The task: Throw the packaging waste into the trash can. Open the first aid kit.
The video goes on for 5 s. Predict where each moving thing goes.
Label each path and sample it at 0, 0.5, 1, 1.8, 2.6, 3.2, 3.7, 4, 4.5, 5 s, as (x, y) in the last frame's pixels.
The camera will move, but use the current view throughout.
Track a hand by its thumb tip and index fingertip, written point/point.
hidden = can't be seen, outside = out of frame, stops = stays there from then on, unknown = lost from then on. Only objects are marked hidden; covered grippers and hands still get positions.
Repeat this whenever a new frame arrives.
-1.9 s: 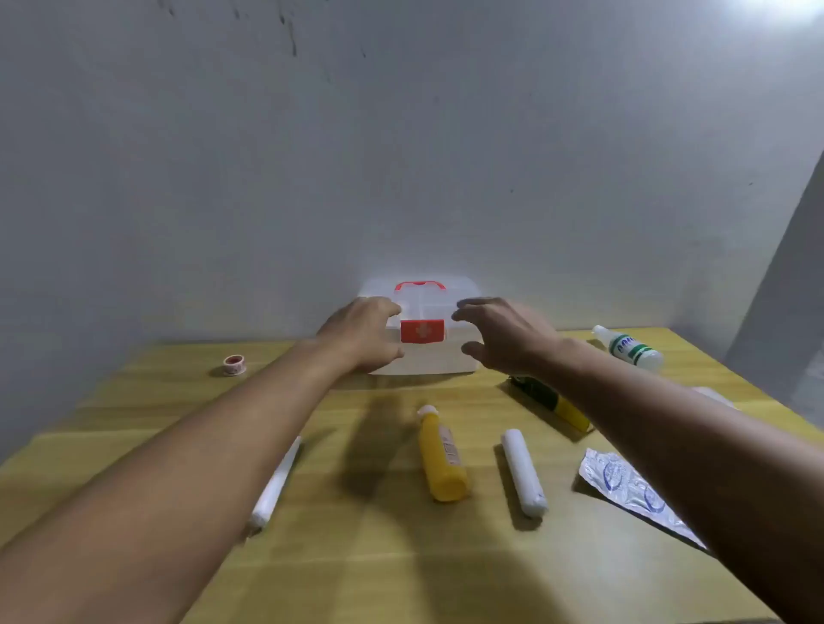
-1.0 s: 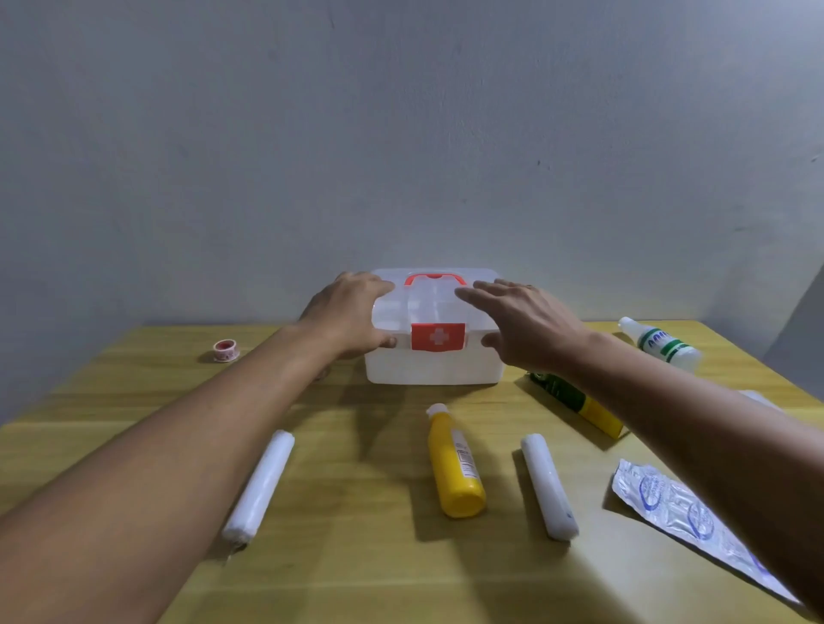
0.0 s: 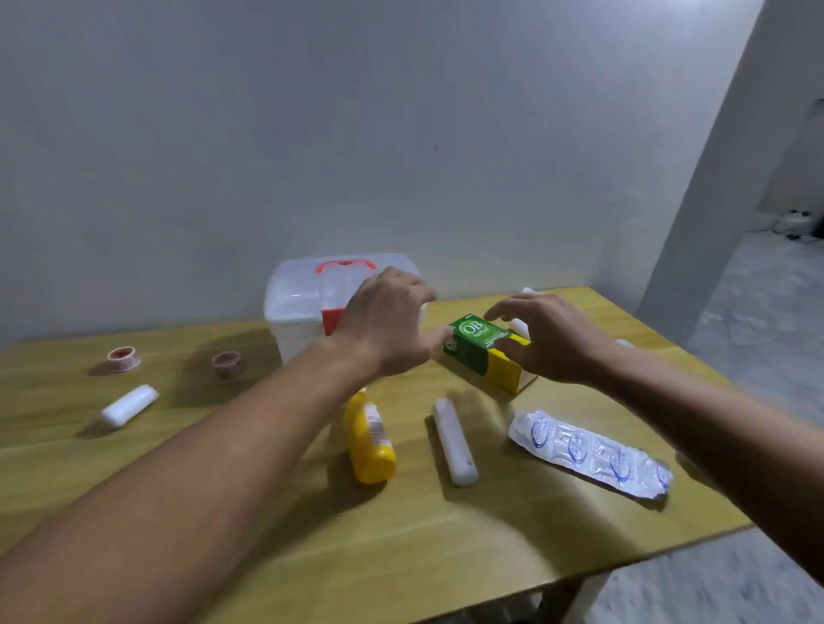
translucent first aid kit with red latch: (322, 306) (322, 306) (322, 306) (322, 306) (322, 306) (322, 306) (345, 313) (344, 312) (343, 311) (343, 305)
silver and blue foil pack: (588, 454) (580, 447) (766, 554) outside hidden hidden hidden hidden hidden hidden
green and silver foil wrapper: hidden (735, 437) outside outside hidden hidden hidden hidden hidden hidden
left hand: (454, 328)/(432, 298) (703, 569)/(628, 494) outside outside (644, 431)/(607, 389) (317, 283)/(305, 262) (324, 290)/(311, 269) (324, 290)/(310, 268) (325, 289)/(311, 266) (259, 263)/(286, 273)
right hand: (496, 342)/(484, 318) (725, 480)/(750, 487) outside outside (669, 441)/(654, 388) (384, 336)/(372, 302) (381, 339)/(361, 303) (374, 326)/(361, 299) (373, 328)/(362, 302) (371, 227)/(362, 221)

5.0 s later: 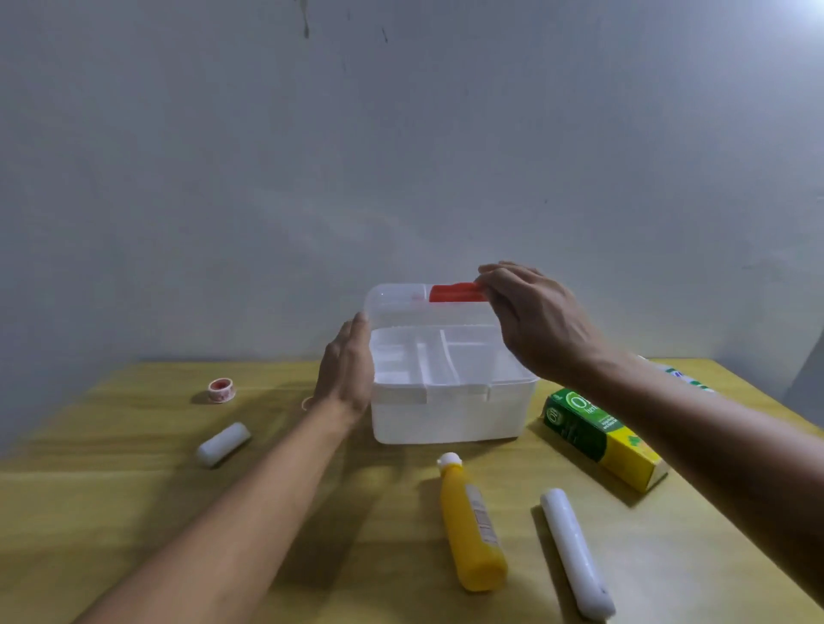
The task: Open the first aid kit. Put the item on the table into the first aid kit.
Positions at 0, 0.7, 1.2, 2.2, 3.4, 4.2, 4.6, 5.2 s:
translucent first aid kit with red latch: (445, 363) (450, 337) (445, 332) stops
green and yellow medicine box: (605, 440) (605, 440) (612, 431) (463, 369) (472, 376) (472, 376) (472, 376) hidden
flat translucent plastic case: (809, 477) (809, 477) (809, 477) (809, 477) outside (568, 340) (469, 358) (466, 364)
left hand: (366, 312)/(387, 322) (412, 349)/(397, 327) (476, 380)/(452, 349) (459, 381)/(441, 350) (566, 414)/(553, 359) (439, 351)/(434, 361) (435, 357)/(414, 344) (459, 350)/(446, 342)
right hand: (490, 284)/(478, 276) (492, 270)/(474, 221) (624, 463)/(641, 430) (463, 370)/(461, 359) (756, 474)/(787, 457) (588, 371)/(589, 342) (488, 359)/(479, 342) (576, 331)/(578, 322)

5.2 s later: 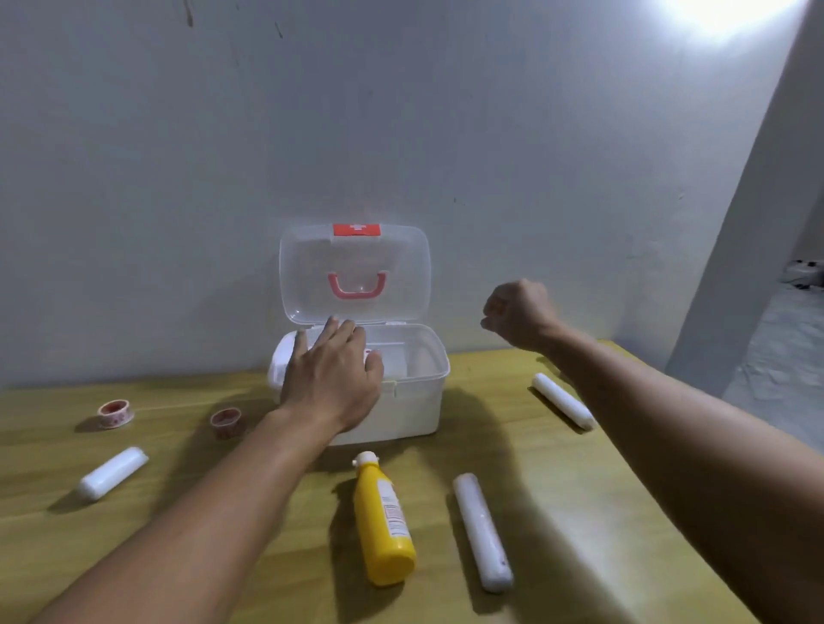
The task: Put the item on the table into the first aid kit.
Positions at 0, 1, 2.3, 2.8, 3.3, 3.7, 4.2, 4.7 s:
white bottle with green label: hidden (465, 308) (383, 358) stops
yellow bottle with white cap: (382, 522) (382, 522) (384, 525) (440, 320) (421, 359) (420, 350) stops
white bandage roll: (483, 531) (483, 531) (483, 531) (483, 531) (483, 531) (483, 531) (483, 531) (473, 515)
white bandage roll: (564, 400) (564, 400) (564, 400) (564, 400) (570, 407) (575, 413) (554, 497) (503, 520)
left hand: (371, 348)/(361, 342) (348, 340)/(342, 362) (344, 371)/(350, 368) (376, 371)/(374, 325) (376, 375)/(379, 326) (426, 398)/(417, 352) (477, 406)/(468, 352) (361, 364)/(345, 337)
right hand: (486, 322)/(487, 314) (455, 320)/(457, 304) (351, 514)/(393, 498) (429, 317)/(436, 262) (410, 360)/(414, 343) (527, 375)/(526, 361) (521, 468)/(508, 433) (448, 476)/(451, 464)

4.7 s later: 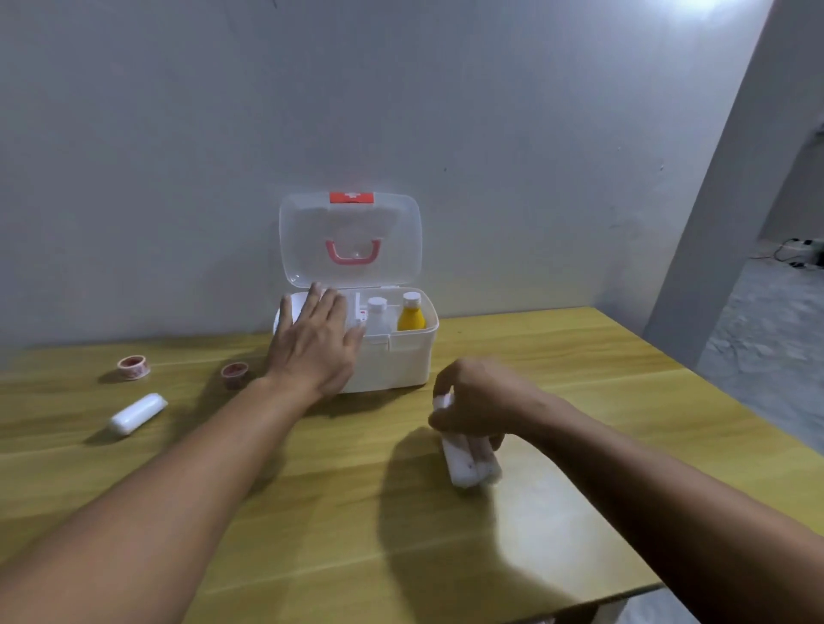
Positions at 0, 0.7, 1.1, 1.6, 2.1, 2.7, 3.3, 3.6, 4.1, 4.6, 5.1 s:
white bandage roll: (456, 445) (401, 304) (398, 314) (395, 326) stops
white bandage roll: (482, 449) (418, 302) (416, 312) (414, 324) stops
long white bandage roll: (178, 476) (178, 476) (178, 476) (129, 514) (117, 424) (332, 314) (343, 318) stops
short white bandage roll: (138, 413) (138, 413) (138, 413) (138, 413) (176, 405) (328, 290) (319, 302) (314, 309) stops
red and white tape roll: (133, 367) (133, 367) (133, 367) (133, 367) (133, 367) (133, 367) (133, 367) (133, 367) (126, 375) (206, 347) (296, 315)
red and white tape roll: (234, 374) (234, 374) (234, 374) (234, 374) (234, 374) (234, 374) (234, 374) (234, 374) (234, 374) (244, 372) (305, 305)
left hand: (358, 319)/(343, 296) (357, 334)/(337, 299) (269, 352)/(254, 309) (186, 487)/(148, 479) (171, 413)/(174, 407) (324, 297)/(315, 302) (323, 297)/(326, 300) (258, 305)/(256, 316) (152, 376)/(154, 366) (253, 376)/(248, 364) (301, 315)/(316, 306)
right hand: (434, 413)/(438, 405) (384, 316)/(395, 309) (335, 355)/(339, 316) (315, 387)/(313, 323) (348, 381)/(332, 320) (398, 385)/(408, 313) (400, 386)/(406, 316) (381, 391)/(364, 322) (367, 401)/(355, 334) stops

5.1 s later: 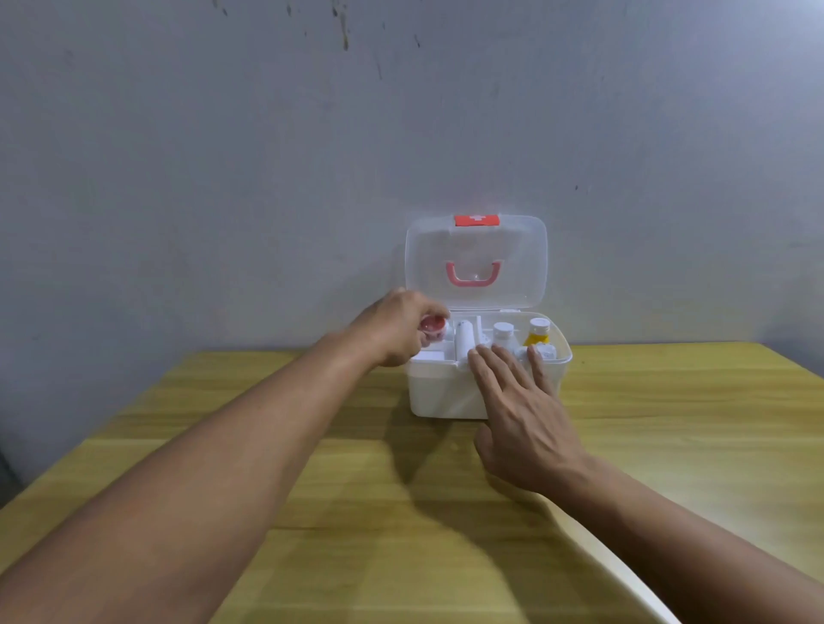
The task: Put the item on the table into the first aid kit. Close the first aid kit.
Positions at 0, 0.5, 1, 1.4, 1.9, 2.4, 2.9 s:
translucent first aid kit with red latch: (480, 316) (480, 316) (480, 316) (480, 321) (475, 355) stops
red and white tape roll: (434, 327) (443, 349) stops
left hand: (429, 336)/(442, 328) (443, 357)/(459, 352) (466, 354)/(455, 350) (464, 358)/(444, 330) (438, 312)/(397, 268) (477, 376)/(447, 307) (457, 380)/(444, 304)
right hand: (492, 430)/(478, 355) (522, 423)/(508, 353) (509, 289)/(500, 248) (495, 227)/(490, 209) (500, 367)/(492, 343) (501, 380)/(507, 305) (527, 376)/(509, 301)

